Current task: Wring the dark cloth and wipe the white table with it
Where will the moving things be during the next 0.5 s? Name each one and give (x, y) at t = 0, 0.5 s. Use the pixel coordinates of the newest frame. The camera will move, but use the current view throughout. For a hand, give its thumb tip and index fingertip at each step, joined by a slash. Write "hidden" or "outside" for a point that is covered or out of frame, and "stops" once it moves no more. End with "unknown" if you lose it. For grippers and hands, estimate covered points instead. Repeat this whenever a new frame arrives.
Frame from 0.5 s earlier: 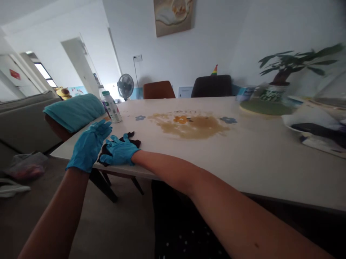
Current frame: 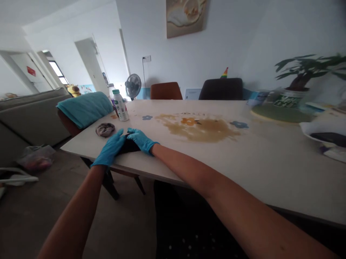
dark brown cloth: (129, 145) (146, 149)
left hand: (121, 138)/(125, 135) (154, 147)/(151, 139)
right hand: (127, 136)/(120, 138) (162, 138)/(153, 127)

